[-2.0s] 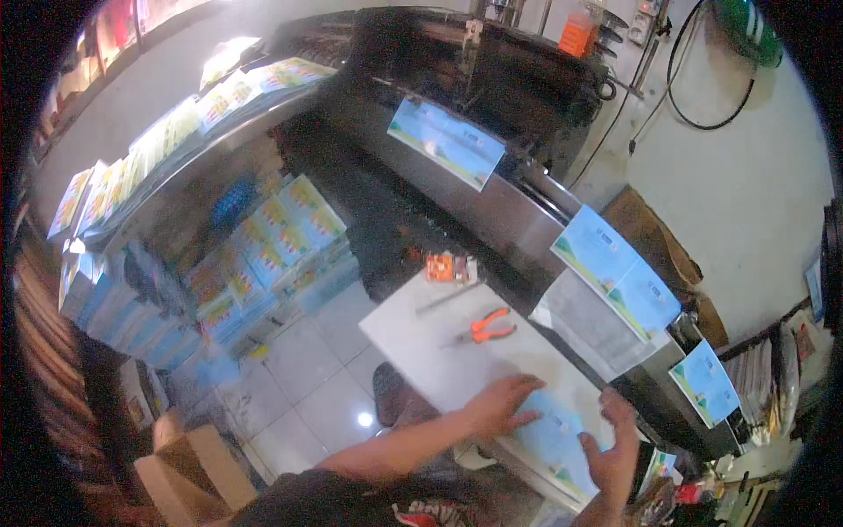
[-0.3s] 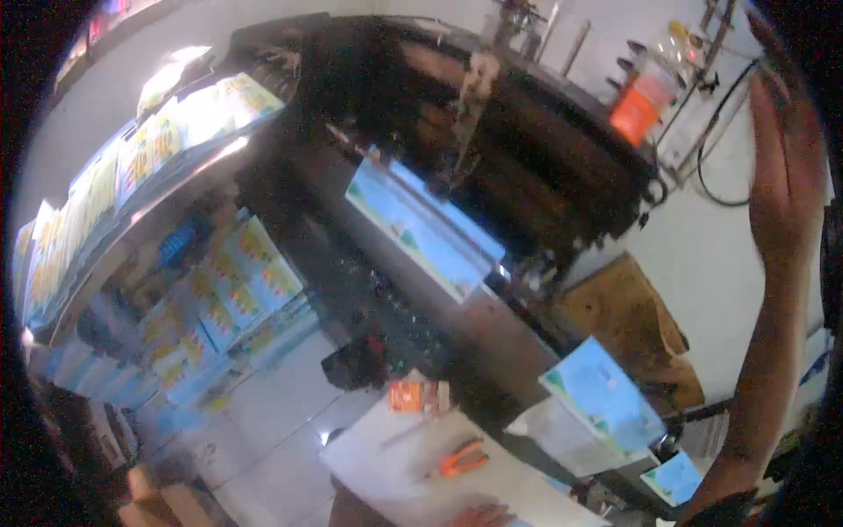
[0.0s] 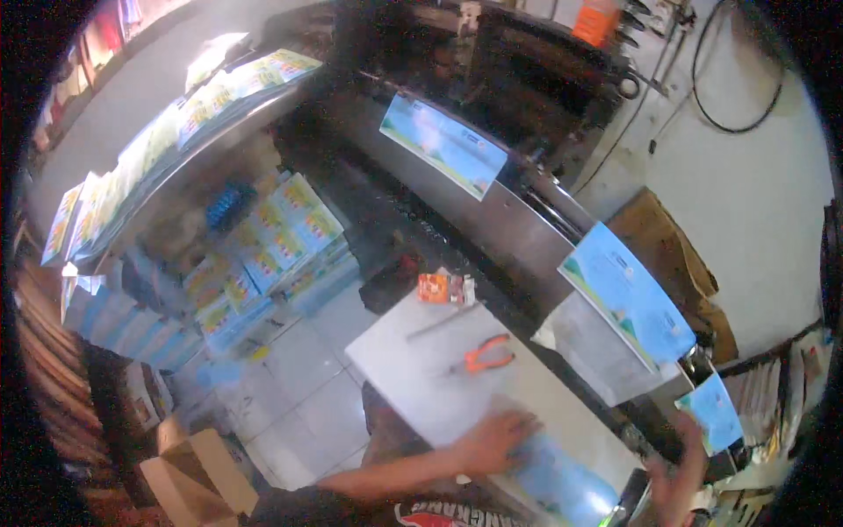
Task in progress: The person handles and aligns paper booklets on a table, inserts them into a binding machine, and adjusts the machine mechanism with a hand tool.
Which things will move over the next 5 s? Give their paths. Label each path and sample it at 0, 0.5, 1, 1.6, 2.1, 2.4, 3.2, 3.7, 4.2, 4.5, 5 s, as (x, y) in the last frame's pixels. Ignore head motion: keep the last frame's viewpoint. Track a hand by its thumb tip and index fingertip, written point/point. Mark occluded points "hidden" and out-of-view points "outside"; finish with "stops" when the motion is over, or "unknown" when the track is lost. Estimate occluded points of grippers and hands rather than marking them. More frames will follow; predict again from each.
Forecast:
blue paper booklet: (564, 480) (566, 506) (533, 512) (728, 402) (468, 270) stops
blue paper booklet: hidden hidden hidden (556, 479) (540, 472) (547, 479) (707, 423) (641, 413) stops
blue paper booklet: hidden hidden hidden hidden hidden hidden (550, 477) (543, 477) (779, 365) (711, 412) (629, 354)
left hand: (523, 456)/(538, 424) (524, 450)/(533, 416) (526, 437)/(534, 409) (525, 437)/(530, 406) (531, 435)/(533, 406) (539, 437)/(543, 405) (527, 436)/(530, 408) (524, 434)/(532, 406) (522, 434)/(529, 406) (527, 434)/(533, 407) (517, 431)/(527, 405)
right hand: (642, 462)/(683, 417) (512, 526)/(556, 495) (537, 513)/(565, 482) (734, 421)/(740, 402) (558, 503)/(585, 471) (593, 501)/(602, 481) (682, 447)/(692, 432) (560, 507)/(572, 485) (760, 422)/(772, 401) (681, 450)/(691, 433) (554, 508)/(565, 483)

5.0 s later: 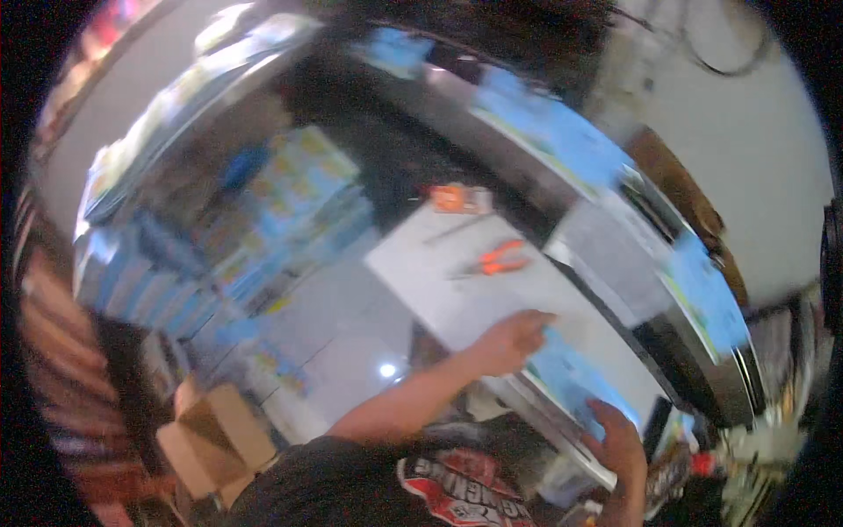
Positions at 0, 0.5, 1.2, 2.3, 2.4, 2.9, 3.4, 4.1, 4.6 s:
blue paper booklet: (577, 389) (749, 304) (647, 227) (647, 227) (647, 227) (647, 227) (647, 227) (647, 227) hidden
blue paper booklet: hidden (580, 398) (569, 396) (719, 328) stops
blue paper booklet: hidden hidden hidden (572, 395) (572, 395) (611, 387) (731, 340) (469, 83) (469, 83)
blue paper booklet: hidden hidden hidden hidden hidden hidden (576, 393) (575, 394) (757, 302)
right hand: (581, 435)/(592, 407) (752, 358)/(758, 337) (555, 442)/(586, 403) (664, 385)/(680, 358) (601, 420)/(633, 378) (672, 399)/(673, 387) (727, 370)/(737, 353) (579, 436)/(599, 407) (759, 356)/(767, 337)

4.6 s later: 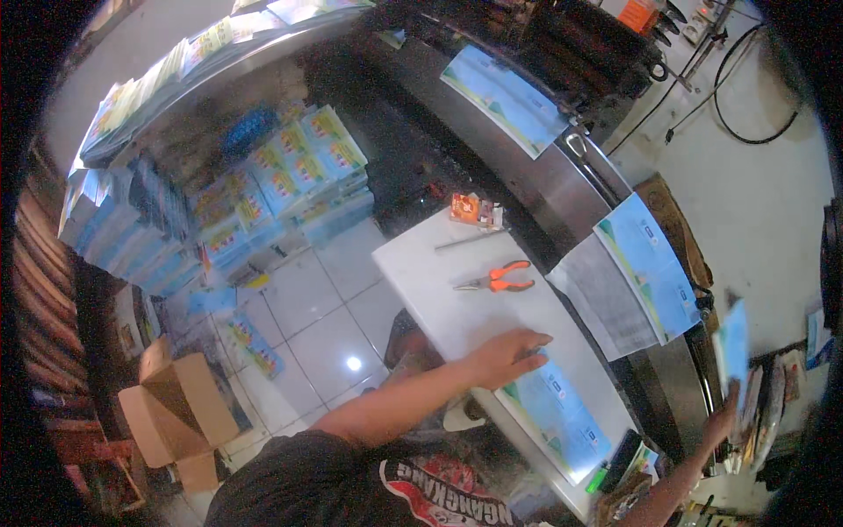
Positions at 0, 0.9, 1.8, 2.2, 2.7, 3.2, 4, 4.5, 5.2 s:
blue paper booklet: (732, 349) (649, 269) (649, 269) (649, 269) (649, 269) (649, 269) (649, 269) hidden hidden
blue paper booklet: (556, 416) (550, 415) (699, 374) (654, 274) stops
blue paper booklet: hidden hidden (556, 414) (548, 417) (740, 359) (699, 379) (673, 315) stops
blue paper booklet: hidden hidden hidden hidden (554, 417) (554, 417) (567, 419) (699, 374) (502, 92)
right hand: (727, 399)/(737, 382) (534, 462)/(561, 425) (683, 412)/(695, 399) (525, 464)/(556, 426) (733, 421)/(745, 406) (675, 420)/(688, 404) (611, 438)/(616, 424) (690, 400)/(698, 382) (516, 472)/(554, 430)

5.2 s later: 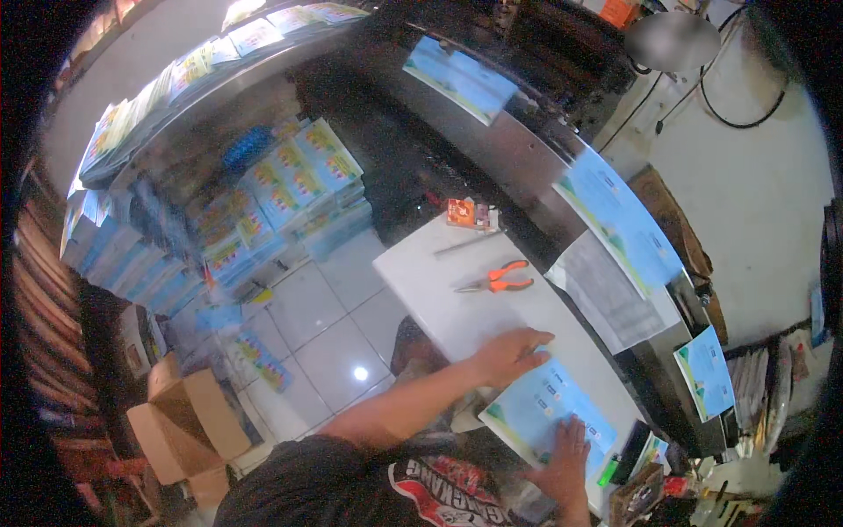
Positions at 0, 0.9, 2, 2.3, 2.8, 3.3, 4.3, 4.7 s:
blue paper booklet: (549, 416) (706, 366) (485, 88) stops
blue paper booklet: hidden (557, 415) (712, 364) (648, 244) stops
blue paper booklet: hidden hidden (563, 412) (563, 412) (559, 412) (770, 347) (704, 366) (704, 366)
left hand: (544, 357)/(548, 339) (542, 356)/(546, 339) (547, 356)/(549, 338) (543, 358)/(546, 339) (545, 357)/(551, 336) (545, 358)/(549, 337) (519, 348)/(528, 336) (514, 322)/(518, 315)
right hand: (527, 470)/(563, 426) (693, 404)/(698, 384) (713, 386)/(721, 369) (676, 405)/(684, 390) (540, 465)/(566, 434) (749, 392)/(762, 373) (548, 425)/(574, 411) (569, 429)/(587, 423)

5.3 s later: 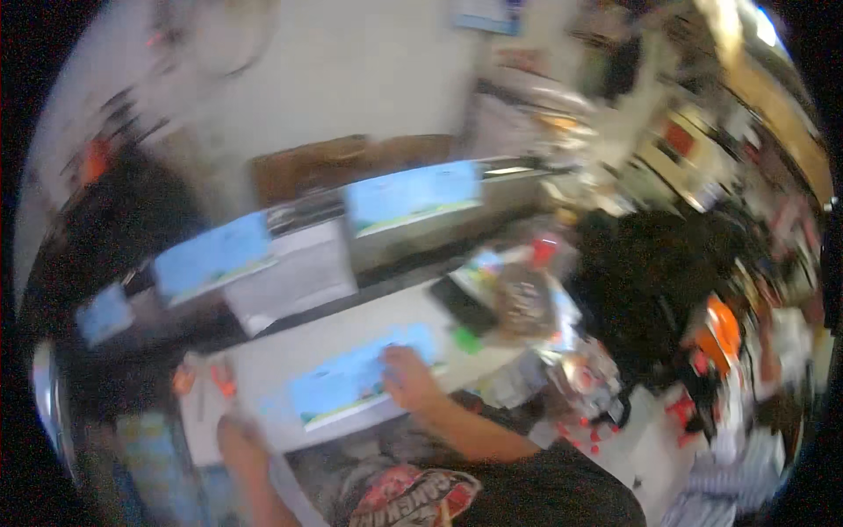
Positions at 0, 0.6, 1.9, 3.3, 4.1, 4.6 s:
orange-handled pliers: (221, 378) (268, 401) (116, 241) (120, 246) (123, 250) (127, 249)
blue paper booklet: (362, 378) (416, 360) stops
left hand: (251, 427)/(228, 417) (248, 424)/(237, 411) (133, 367)/(138, 367) (134, 363)/(137, 363) stops
right hand: (384, 378)/(382, 360) (286, 411)/(257, 380) (108, 264)/(111, 254) (102, 273)/(119, 261) stops

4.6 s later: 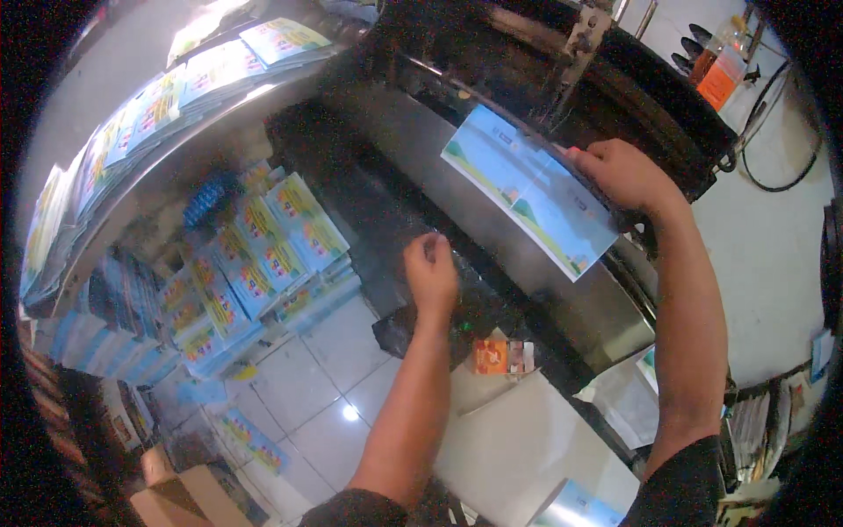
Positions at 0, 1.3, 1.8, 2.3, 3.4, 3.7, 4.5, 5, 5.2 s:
orange-handled pliers: (574, 154) (560, 151) (570, 142) (546, 124) (585, 127) (582, 136) stops
left hand: (442, 239)/(435, 236) (493, 146)/(488, 149) (491, 146)/(485, 145) (499, 151)/(493, 155) (409, 305)/(396, 280) (484, 252)/(468, 240) (461, 254)/(453, 247) stops
right hand: (571, 153)/(592, 172) (572, 166)/(578, 173) (580, 162)/(585, 170) (548, 143)/(555, 144) (583, 154)/(594, 146) (580, 162)/(593, 159) (574, 159)/(589, 150) (577, 152)/(597, 136) (580, 152)/(598, 135)

